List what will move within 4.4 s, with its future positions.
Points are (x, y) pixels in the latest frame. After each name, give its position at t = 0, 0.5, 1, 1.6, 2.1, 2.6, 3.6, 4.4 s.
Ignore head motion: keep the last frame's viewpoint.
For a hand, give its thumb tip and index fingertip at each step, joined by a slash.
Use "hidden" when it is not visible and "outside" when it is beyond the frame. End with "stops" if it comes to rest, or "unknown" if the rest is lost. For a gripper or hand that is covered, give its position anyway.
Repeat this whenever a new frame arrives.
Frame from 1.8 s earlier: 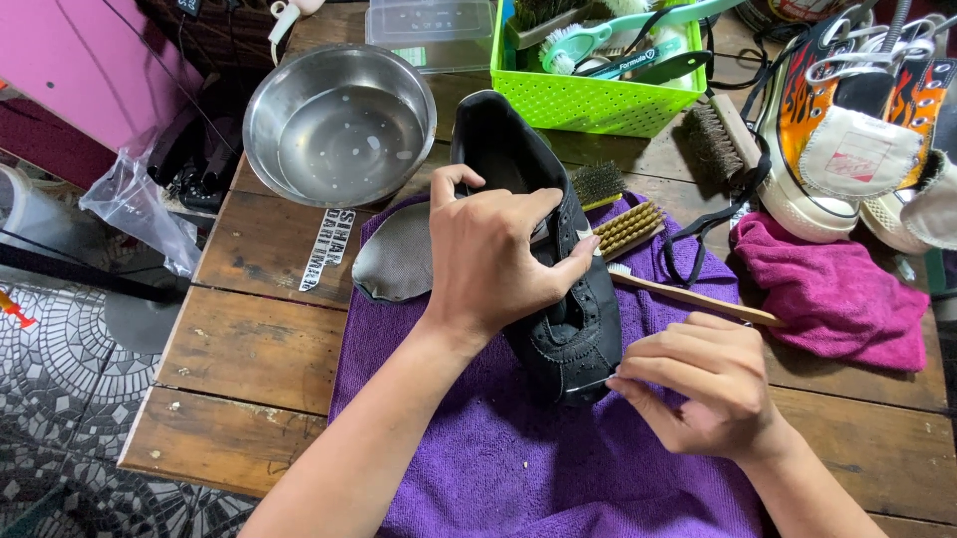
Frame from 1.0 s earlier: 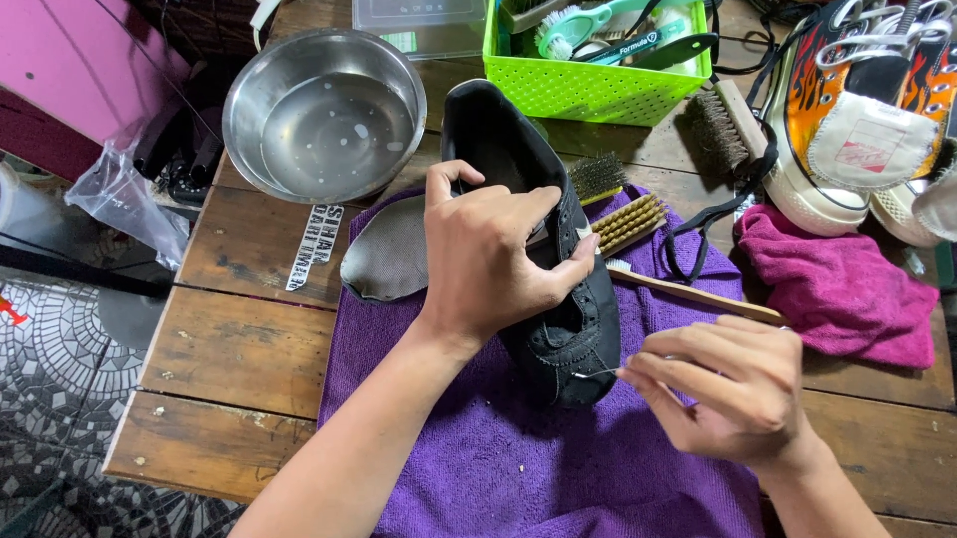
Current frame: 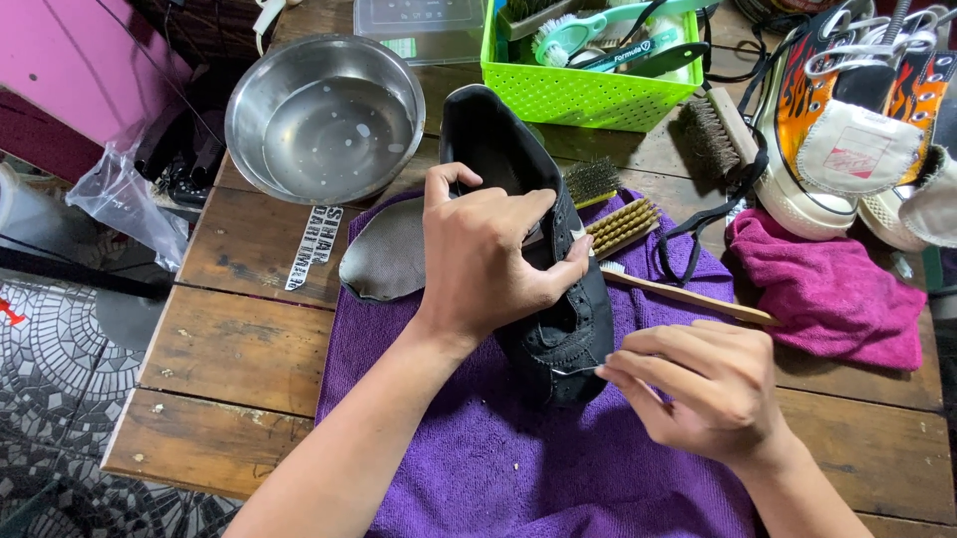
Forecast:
thin metal dental pick: (616, 368) (631, 363) (624, 362) (628, 365) (632, 359) (628, 363) (610, 386) (622, 371)
right hand: (603, 363)/(617, 366) (614, 357)/(625, 364) (611, 356)/(624, 364) (612, 358)/(623, 363) (609, 358)/(623, 362) (605, 358)/(618, 363) (592, 380)/(607, 387) (602, 371)/(614, 375)

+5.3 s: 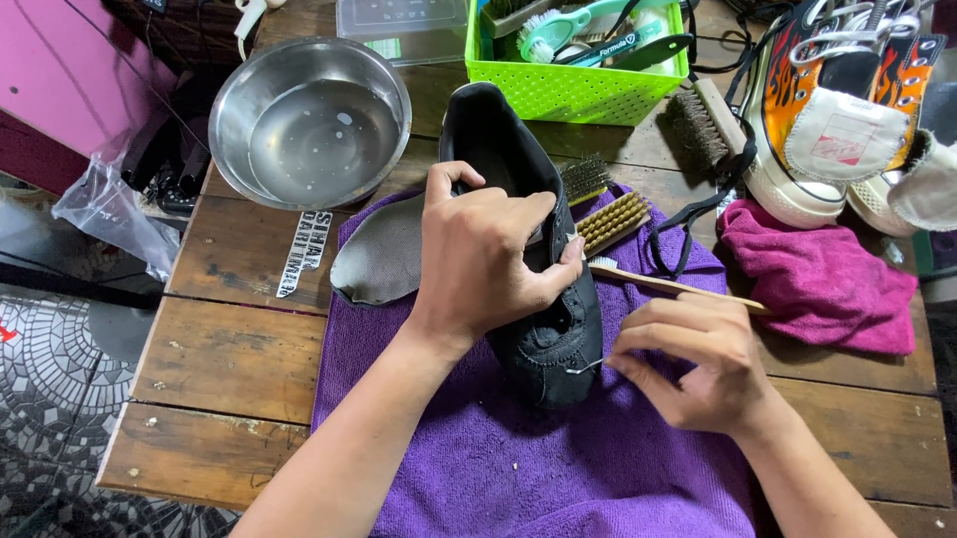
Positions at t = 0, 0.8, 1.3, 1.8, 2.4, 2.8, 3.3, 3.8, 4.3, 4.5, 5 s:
thin metal dental pick: (624, 356) (627, 352) (625, 357) (626, 357) (614, 393) (601, 404) (603, 388) (607, 371) (666, 330) (621, 371) (621, 364)
right hand: (603, 354)/(616, 360) (601, 349)/(619, 357) (600, 356)/(618, 362) (600, 356)/(616, 364) (598, 395)/(570, 378) (586, 415)/(546, 396) (549, 411)/(555, 354) (556, 398)/(556, 353) (644, 339)/(637, 332) (602, 373)/(615, 374) (600, 363)/(622, 366)

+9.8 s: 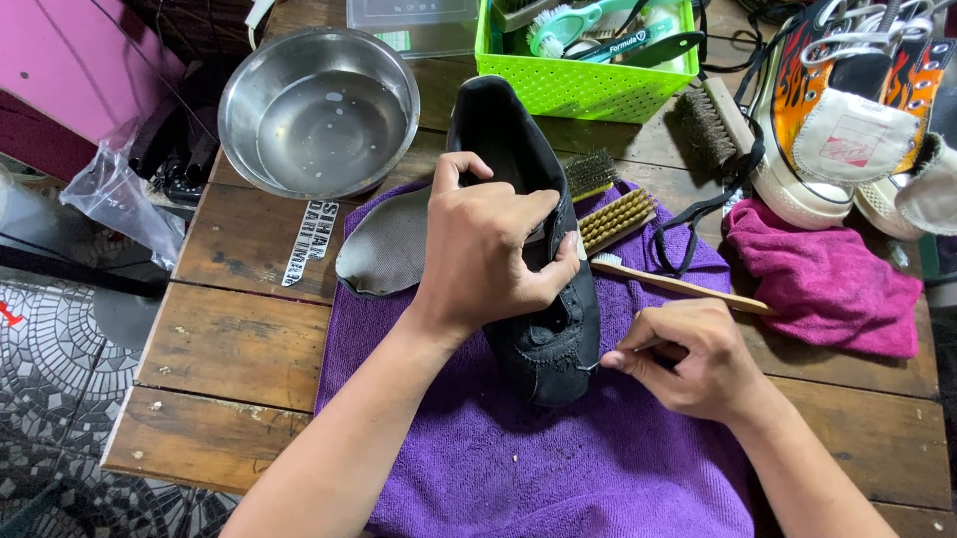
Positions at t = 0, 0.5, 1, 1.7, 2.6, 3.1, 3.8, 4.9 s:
thin metal dental pick: (621, 357) (617, 359) (619, 362) (609, 357) (613, 365) (603, 351) (601, 350) (615, 355)
right hand: (600, 359)/(629, 362) (597, 359)/(625, 364) (597, 356)/(631, 364) (588, 359)/(626, 365) stops

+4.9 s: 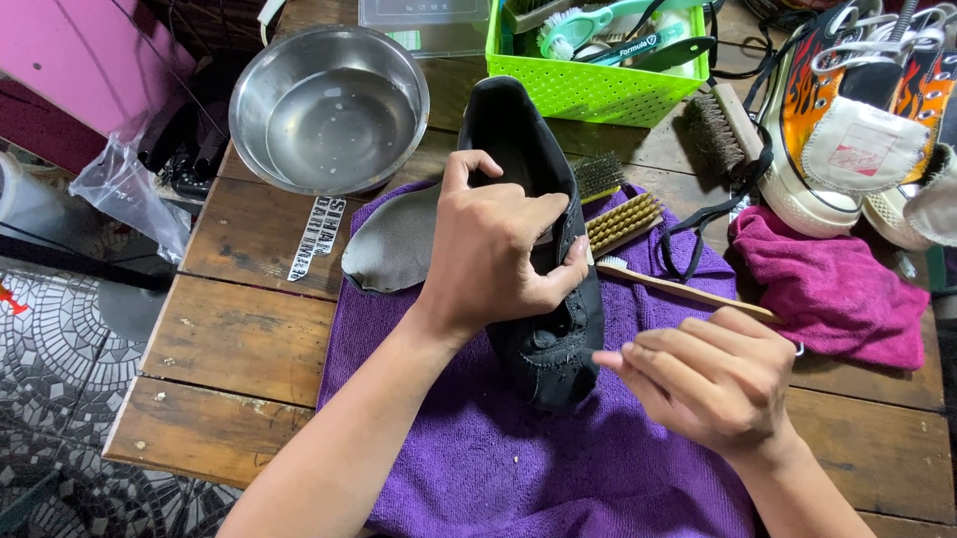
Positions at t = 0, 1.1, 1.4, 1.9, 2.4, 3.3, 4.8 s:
thin metal dental pick: (622, 359) (626, 389) (619, 393) (613, 370) (602, 371) (603, 380) (600, 397)
left hand: (583, 236)/(546, 239) (584, 238)/(543, 242) (588, 248)/(560, 237) (591, 250)/(561, 241) (591, 249)/(562, 236) (592, 249)/(558, 242) (599, 249)/(562, 239)
right hand: (592, 360)/(626, 367) (600, 386)/(639, 391) (594, 388)/(622, 393) (586, 368)/(622, 372) (579, 367)/(616, 372) (578, 372)/(614, 380) (597, 396)/(589, 398)

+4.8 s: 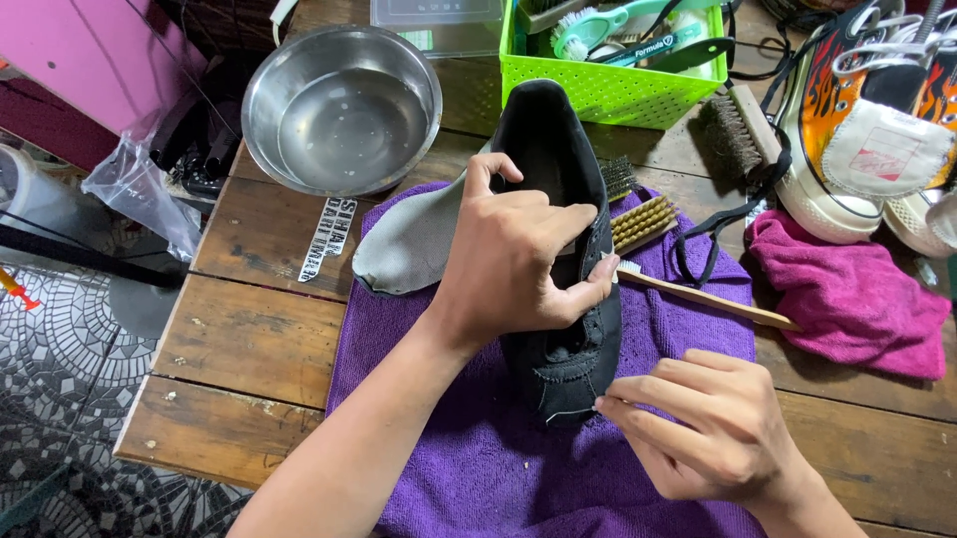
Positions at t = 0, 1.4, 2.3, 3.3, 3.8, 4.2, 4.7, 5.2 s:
thin metal dental pick: (613, 405) (624, 385) (629, 405) (622, 425) (647, 387) (650, 391) (650, 405) (657, 404)
left hand: (614, 255)/(576, 244) (613, 255)/(578, 243) (603, 258)/(583, 221) stops
right hand: (610, 404)/(601, 406) (620, 389)/(608, 394) (613, 401)/(616, 406) (613, 419)/(613, 428) (630, 389)/(634, 393) (633, 395)/(635, 396) (631, 412)/(635, 415) (639, 411)/(643, 416)

